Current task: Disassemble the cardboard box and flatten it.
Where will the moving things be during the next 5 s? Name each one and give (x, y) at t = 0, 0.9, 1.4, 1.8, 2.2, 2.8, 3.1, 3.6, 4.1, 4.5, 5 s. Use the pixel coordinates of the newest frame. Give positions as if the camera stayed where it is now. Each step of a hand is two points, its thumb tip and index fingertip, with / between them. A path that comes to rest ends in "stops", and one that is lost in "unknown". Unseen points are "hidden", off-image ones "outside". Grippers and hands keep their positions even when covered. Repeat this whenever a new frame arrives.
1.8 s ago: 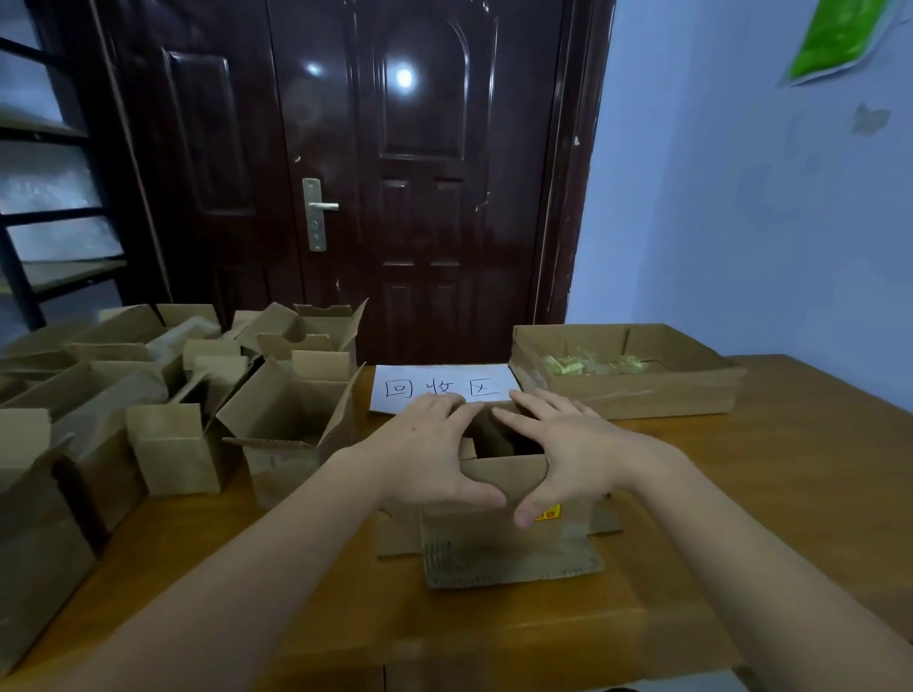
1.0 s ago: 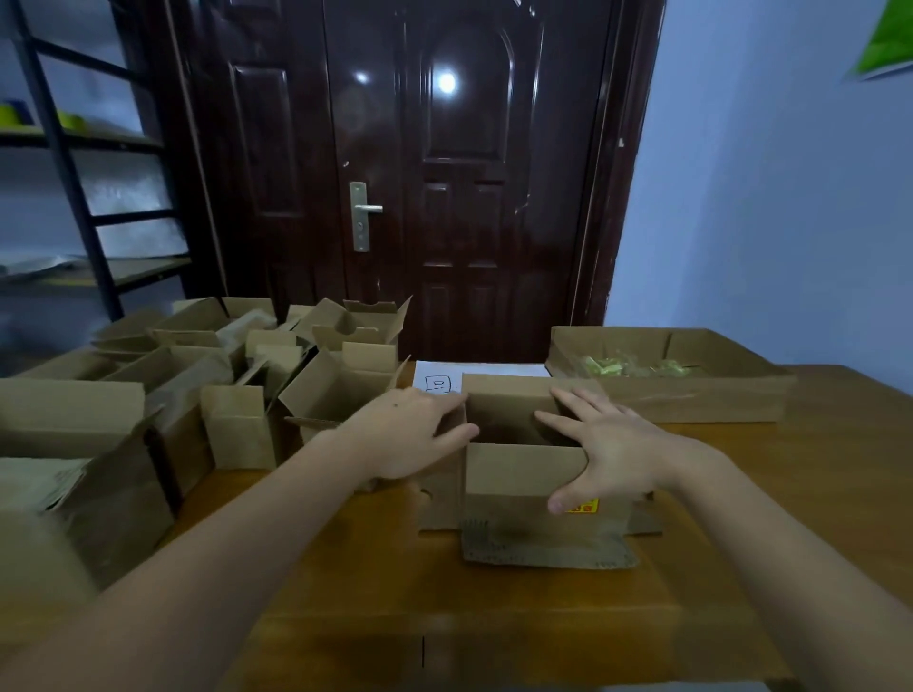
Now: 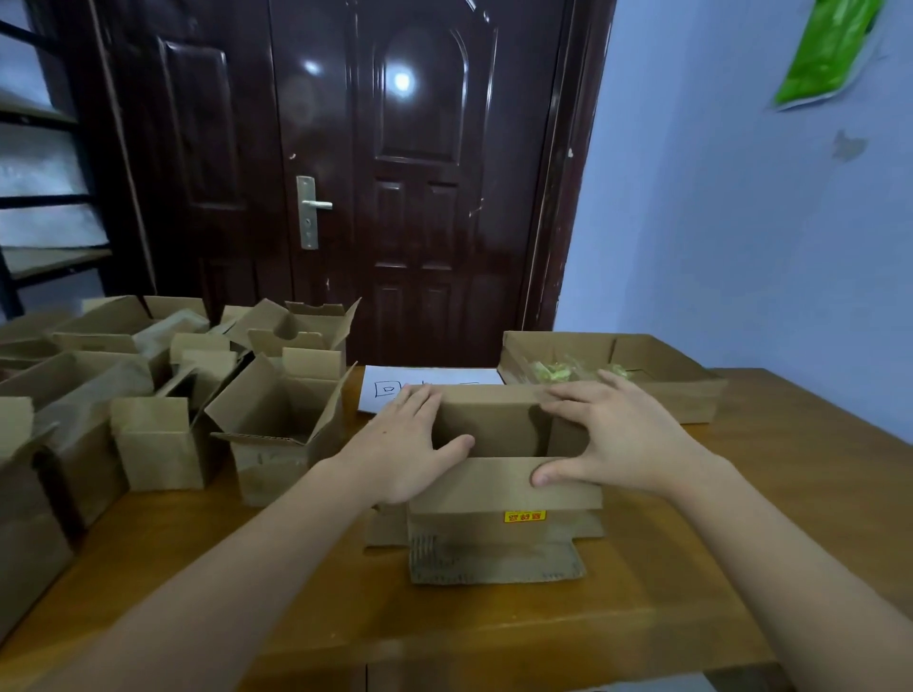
cardboard box with yellow sticker: (496, 488) (496, 493) (489, 490) (484, 501) (488, 530) (537, 549) (533, 544) (512, 504) (491, 497) (502, 512) (512, 530)
left hand: (469, 434)/(439, 387) (476, 433)/(441, 385) (474, 430)/(442, 366) (486, 445)/(463, 406) (549, 508)/(536, 433) (539, 444)/(528, 417) (500, 493)/(478, 459) (440, 437)/(460, 413) (418, 423)/(426, 373) (433, 455)/(431, 424) (475, 497)/(440, 456)
right hand: (534, 480)/(534, 404) (559, 456)/(578, 405) (539, 448)/(566, 403) (531, 428)/(563, 397) (519, 408)/(543, 382) (541, 432)/(560, 401) (545, 433)/(559, 404) (571, 377)/(558, 366) (534, 410)/(538, 357) (561, 463)/(541, 427) (535, 465)/(546, 437)

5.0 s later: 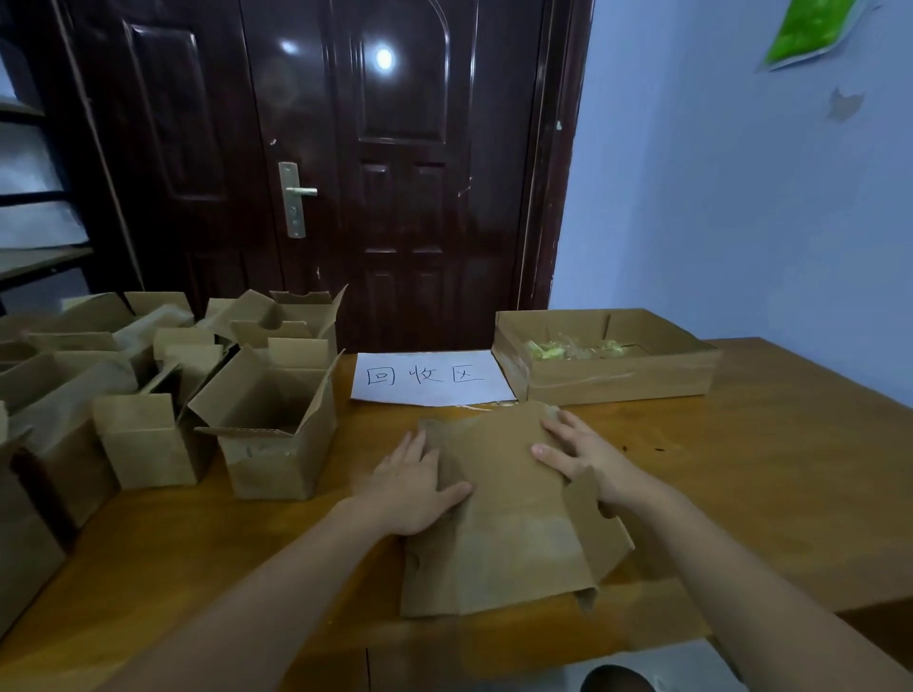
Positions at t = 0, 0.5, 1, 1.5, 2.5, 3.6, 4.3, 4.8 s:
cardboard box with yellow sticker: (506, 511) (464, 526) (462, 528) (459, 516) (573, 491) (655, 448) stops
small plain cardboard box: (272, 425) (272, 425) (272, 425) (272, 425) (272, 425) (272, 425) (262, 430) (317, 447)
left hand: (470, 479)/(434, 440) (459, 501)/(429, 449) (459, 502)/(430, 449) (495, 553)/(453, 476) (551, 518)/(503, 453) (532, 410)/(500, 370) (270, 436)/(249, 390) (321, 454)/(306, 412)
right hand: (529, 445)/(540, 416) (488, 472)/(492, 444) (471, 503)/(487, 450) (470, 489)/(499, 456) (585, 504)/(629, 450) (521, 408)/(517, 356) (284, 446)/(267, 415) (364, 447)/(323, 425)

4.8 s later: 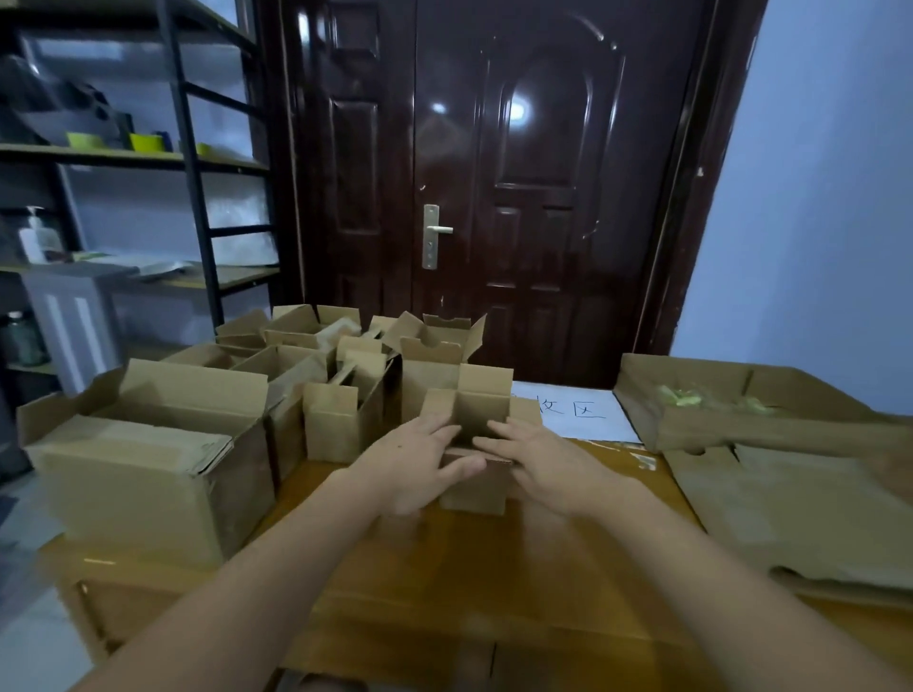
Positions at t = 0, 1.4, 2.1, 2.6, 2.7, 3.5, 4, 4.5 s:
small plain cardboard box: (476, 449) (558, 457) (548, 480) (543, 473) (546, 473) (539, 460) (539, 463) (533, 430)
left hand: (484, 455)/(460, 420) (560, 492)/(558, 439) (557, 484)/(526, 411) (570, 473)/(514, 404) (570, 474)/(514, 402) (493, 448)/(458, 393) (506, 501)/(477, 443) (496, 474)/(476, 407)
right hand: (508, 459)/(474, 433) (555, 461)/(586, 410) (561, 491)/(572, 420) (561, 474)/(584, 414) (561, 472)/(586, 415) (595, 451)/(626, 401) (564, 511)/(587, 465) (572, 480)/(580, 423)

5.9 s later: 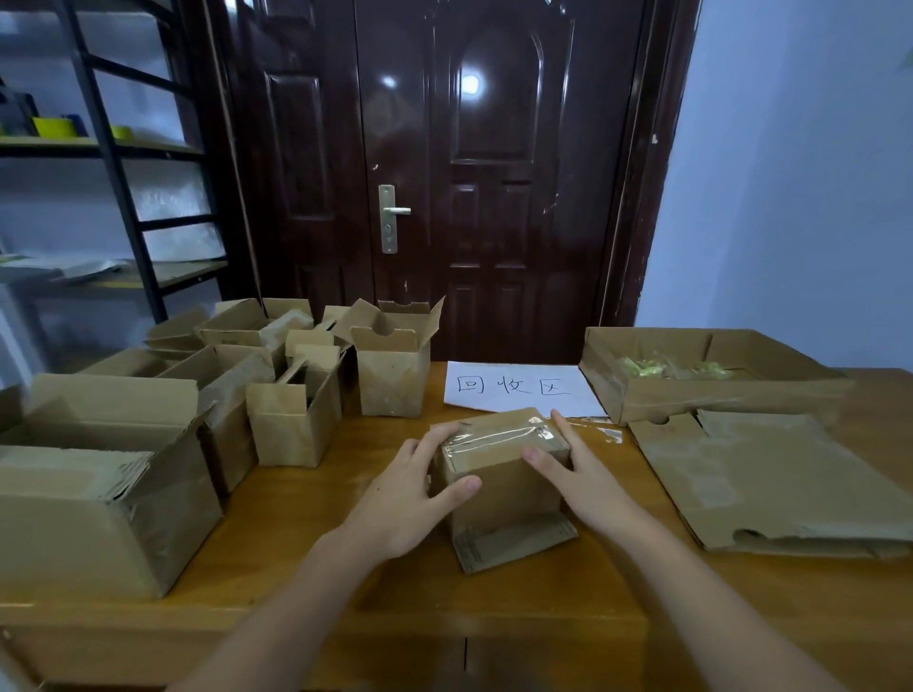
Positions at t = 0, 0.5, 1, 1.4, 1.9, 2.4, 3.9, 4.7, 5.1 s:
small plain cardboard box: (504, 482) (479, 479) (498, 476) stops
left hand: (479, 478)/(460, 419) (470, 484)/(462, 434) (495, 503)/(494, 439) (495, 499)/(491, 439) (515, 497)/(510, 445) (512, 492)/(508, 451) (506, 481)/(508, 450) (506, 476)/(509, 449) (511, 485)/(510, 449)
right hand: (524, 446)/(551, 404) (495, 453)/(489, 421) (505, 479)/(492, 447) (515, 505)/(499, 437) (520, 503)/(513, 438) stops

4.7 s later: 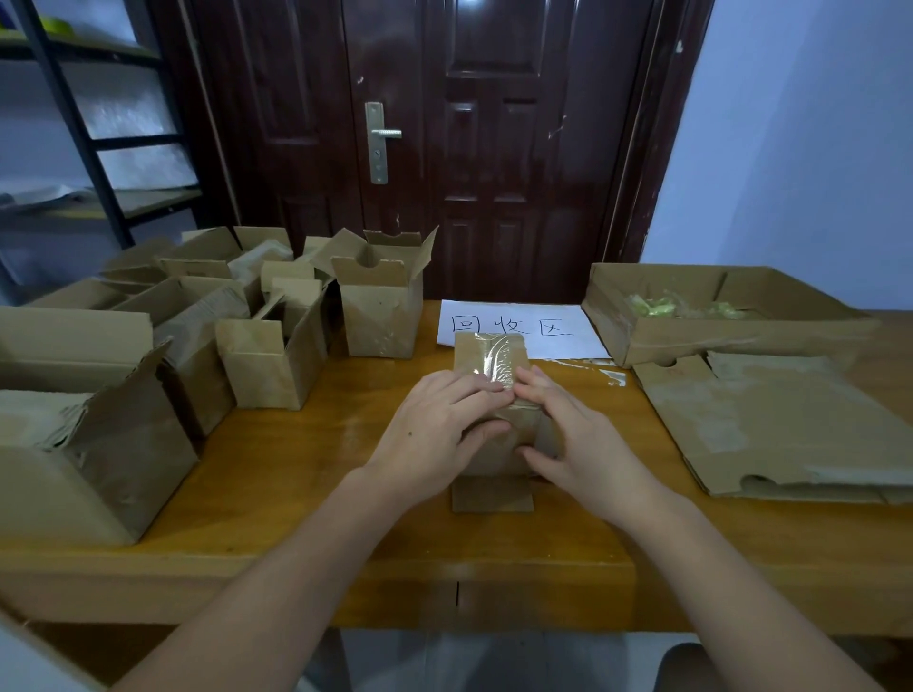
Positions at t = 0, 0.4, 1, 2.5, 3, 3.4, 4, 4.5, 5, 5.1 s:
left hand: (504, 420)/(507, 392) (510, 429)/(509, 392) (516, 450)/(507, 390) (493, 399)/(502, 385) (488, 391)/(496, 392) (488, 392)/(491, 387) (484, 381)/(496, 367) (504, 414)/(479, 358) (524, 449)/(479, 355) (504, 449)/(467, 346)
right hand: (519, 452)/(510, 381) (519, 453)/(510, 379) (514, 440)/(507, 429) (510, 393)/(502, 391) (513, 396)/(504, 382) (509, 396)/(501, 380) (495, 394)/(486, 389) (485, 395)/(476, 394) (500, 368)/(499, 369) (490, 377)/(483, 382)

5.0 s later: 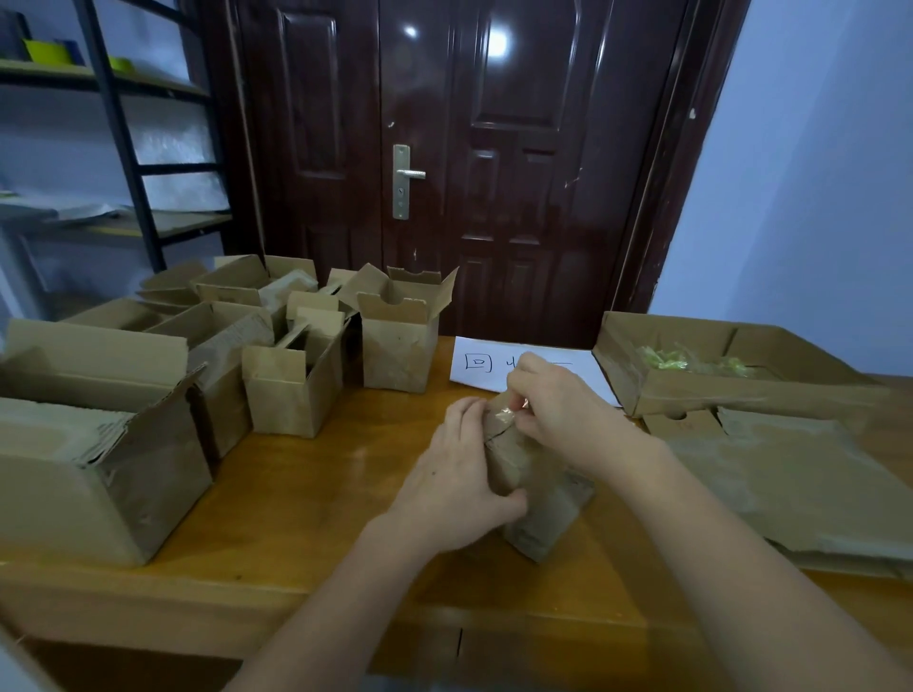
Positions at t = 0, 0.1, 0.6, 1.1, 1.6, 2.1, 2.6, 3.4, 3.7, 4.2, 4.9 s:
small plain cardboard box: (521, 475) (519, 476) (511, 478) (509, 477) (512, 477) (520, 469) (519, 468) (516, 466) (509, 466) stops
strip of clear packing tape: (506, 415) (497, 419) (484, 418) (481, 413) (499, 415) (508, 400) (547, 402) (563, 396) (552, 406) (567, 411) (578, 440)
left hand: (535, 496)/(495, 398) (515, 494)/(484, 388) (505, 496)/(483, 392) (505, 497)/(485, 396) (539, 462)/(483, 387) (528, 464)/(484, 399) (528, 467)/(483, 401) (522, 473)/(483, 404) (527, 463)/(492, 393) (576, 453)/(526, 401) (574, 454)/(528, 398)
right hand: (515, 412)/(515, 414) (504, 420)/(498, 425) (476, 414)/(481, 424) (491, 405)/(479, 404) (503, 413)/(501, 420) (513, 404)/(502, 395) (562, 396)/(552, 397) (573, 394)/(565, 401) (536, 415)/(554, 390) (561, 400)/(562, 403) (566, 426)/(557, 423)

